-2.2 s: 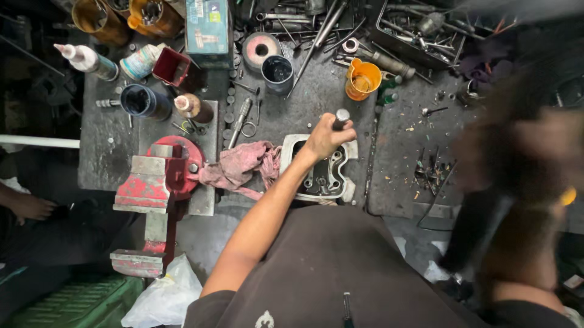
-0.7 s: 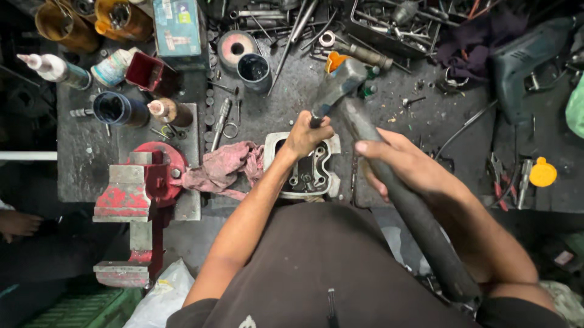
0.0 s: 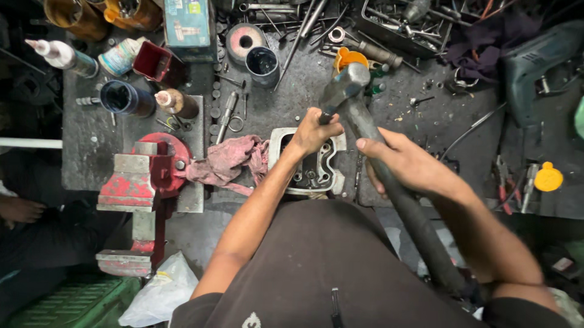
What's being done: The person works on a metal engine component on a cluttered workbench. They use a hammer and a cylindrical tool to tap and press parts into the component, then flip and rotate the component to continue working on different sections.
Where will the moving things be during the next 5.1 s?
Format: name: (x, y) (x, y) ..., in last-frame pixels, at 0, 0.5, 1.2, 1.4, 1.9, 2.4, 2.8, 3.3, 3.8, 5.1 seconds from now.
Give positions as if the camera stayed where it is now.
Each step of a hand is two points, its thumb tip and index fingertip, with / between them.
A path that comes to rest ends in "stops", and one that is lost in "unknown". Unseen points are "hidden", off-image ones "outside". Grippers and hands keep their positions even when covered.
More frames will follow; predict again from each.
sledge hammer with dark handle: (388, 173) (392, 188) (389, 199) stops
cylindrical steel punch: (326, 117) (309, 67) (295, 89) stops
metal engine cylinder head: (308, 162) (308, 162) (308, 162) (308, 162) (308, 162) (308, 162) (306, 165) (307, 156) (303, 189) (295, 222)
thin engine valve: (421, 100) (421, 100) (447, 97) (391, 107) (320, 131) (320, 126) (319, 119) (378, 165) (363, 170) (336, 208)
left hand: (342, 127)/(325, 131) (317, 76)/(305, 66) (267, 133)/(267, 125) (250, 142)/(247, 136) (252, 143)/(250, 139) (254, 144)/(253, 141) (308, 130)/(303, 120) (318, 138)/(293, 115) (301, 220)/(299, 215) (278, 236)/(271, 226)
right hand: (360, 142)/(358, 152) (376, 173)/(386, 161) (432, 71)/(435, 77) (388, 98)/(399, 92) (319, 134)/(327, 118) (313, 152)/(315, 145) (331, 109)/(336, 95) (391, 140)/(392, 134) (376, 149)/(377, 140) (333, 209)/(327, 199)

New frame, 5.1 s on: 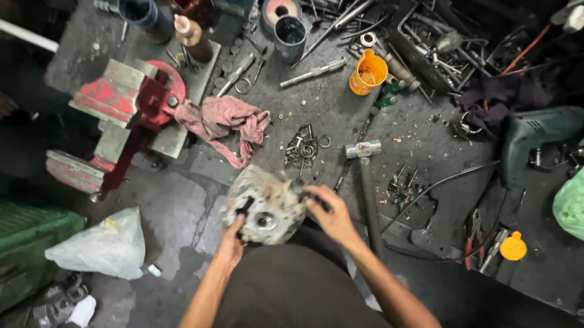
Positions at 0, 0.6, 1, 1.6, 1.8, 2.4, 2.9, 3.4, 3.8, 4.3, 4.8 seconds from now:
metal engine cylinder head: (265, 207) (230, 212) (236, 189) (280, 171) (281, 177) (279, 181) (279, 166) (277, 170) (279, 163) (286, 165) (287, 172)
thin engine valve: (310, 196) hidden hidden (350, 160) (337, 170) (292, 178) hidden hidden hidden hidden hidden
small metal ring: (305, 133) (305, 151) (314, 130) (334, 82) stops
left hand: (243, 212)/(240, 203) (208, 221)/(214, 205) (212, 198)/(222, 183) (261, 172)/(266, 171) (263, 178)/(270, 181) (275, 200)/(261, 184) (276, 183)/(266, 169) (276, 186)/(267, 169) (278, 181)/(271, 156) (283, 181)/(280, 167) (280, 189)/(279, 176)
right hand: (307, 201)/(304, 189) (296, 165)/(308, 156) (309, 145)/(319, 140) (351, 161)/(351, 145) (340, 173)/(342, 163) (293, 180)/(302, 178) (289, 184)/(291, 174) (285, 197)/(281, 181) (276, 176)/(279, 157) (285, 189)/(288, 170) (285, 198)/(290, 181)

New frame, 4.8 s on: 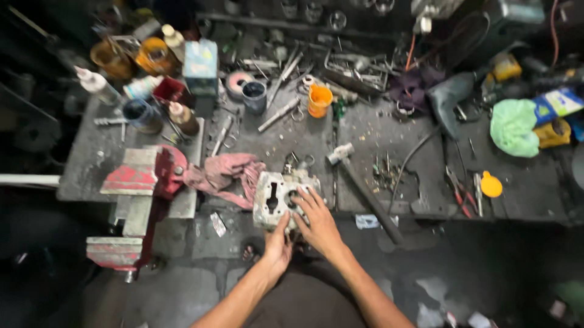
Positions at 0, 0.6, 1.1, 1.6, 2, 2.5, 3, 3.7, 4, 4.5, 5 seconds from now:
metal engine cylinder head: (287, 200) (288, 199) (286, 197) (287, 194) (287, 193) (293, 153) (296, 157) (287, 162) (294, 157) (304, 159) (304, 158)
left hand: (287, 215)/(281, 208) (287, 211)/(275, 205) (287, 209)/(277, 204) (288, 209)/(283, 204) (285, 209)/(289, 204) (280, 163)/(274, 173) (300, 185)/(291, 151) (287, 178)/(283, 154) (301, 180)/(291, 153) (308, 182)/(305, 155) (301, 182)/(303, 153)
right hand: (295, 217)/(294, 201) (295, 215)/(294, 198) (291, 216)/(292, 199) (295, 211)/(295, 196) (295, 209)/(295, 192) (302, 129)/(305, 130) (305, 127)/(309, 131) (295, 133)/(295, 131) (300, 126)/(301, 126) (313, 129)/(308, 127) (314, 128)/(308, 125)

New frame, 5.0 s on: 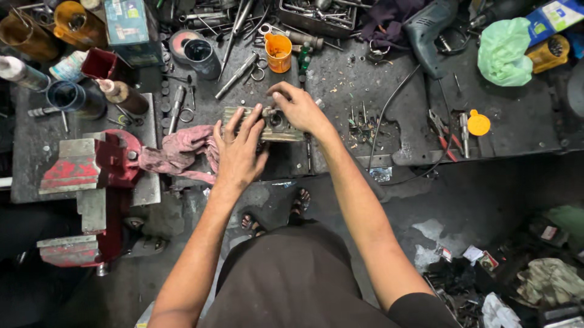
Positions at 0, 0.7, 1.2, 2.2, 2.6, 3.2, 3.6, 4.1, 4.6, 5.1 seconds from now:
left hand: (266, 151)/(262, 120) (267, 156)/(258, 123) (280, 148)/(261, 121) (271, 147)/(256, 119) (266, 141)/(259, 115) (269, 144)/(261, 113) (273, 140)/(263, 113) (265, 148)/(257, 122) (260, 149)/(249, 120) (266, 141)/(256, 114)
right hand: (267, 88)/(262, 86) (264, 94)/(261, 89) (266, 92)/(261, 88) (271, 92)/(264, 88) (266, 87)/(265, 91) (272, 79)/(267, 85) (275, 75)/(271, 87) (269, 87)/(267, 99) (264, 87)/(264, 95) (268, 84)/(266, 94)

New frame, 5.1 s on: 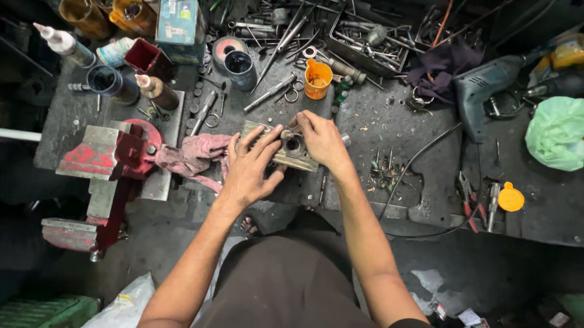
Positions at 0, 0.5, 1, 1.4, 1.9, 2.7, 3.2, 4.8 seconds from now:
metal engine cylinder head: (281, 148) (285, 148) (288, 149) (286, 149) (286, 147) (284, 146) (255, 161) (263, 178)
left hand: (284, 171)/(280, 142) (289, 170)/(285, 142) (294, 182)/(285, 149) (289, 179)/(286, 146) (279, 169)/(288, 140) (282, 175)/(281, 144) (257, 181)/(215, 155) (263, 186)/(255, 176)
right hand: (299, 115)/(296, 122) (304, 118)/(299, 121) (310, 120)/(305, 119) (311, 119)/(307, 119) (309, 119)/(305, 115) (304, 118)/(299, 118) (272, 138)/(277, 136) unknown

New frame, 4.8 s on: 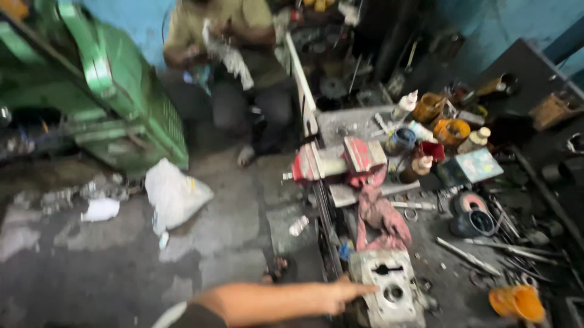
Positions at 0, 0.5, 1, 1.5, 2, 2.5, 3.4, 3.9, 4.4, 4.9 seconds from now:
metal engine cylinder head: (388, 287) (390, 289) (384, 288) (384, 288) (384, 288) (384, 288) (384, 290) (404, 304) (433, 296) (420, 296)
thin engine valve: hidden (431, 327) (417, 262) (403, 201) (391, 197) (400, 192) hidden hidden hidden hidden
left hand: (379, 290)/(375, 274) (376, 286)/(376, 279) (341, 274)/(343, 278) (326, 224)/(331, 231) (324, 218)/(330, 225) (325, 213)/(333, 221) (361, 272)/(355, 271) (380, 304)/(383, 270) (398, 255)/(419, 265) (409, 253)/(432, 266)

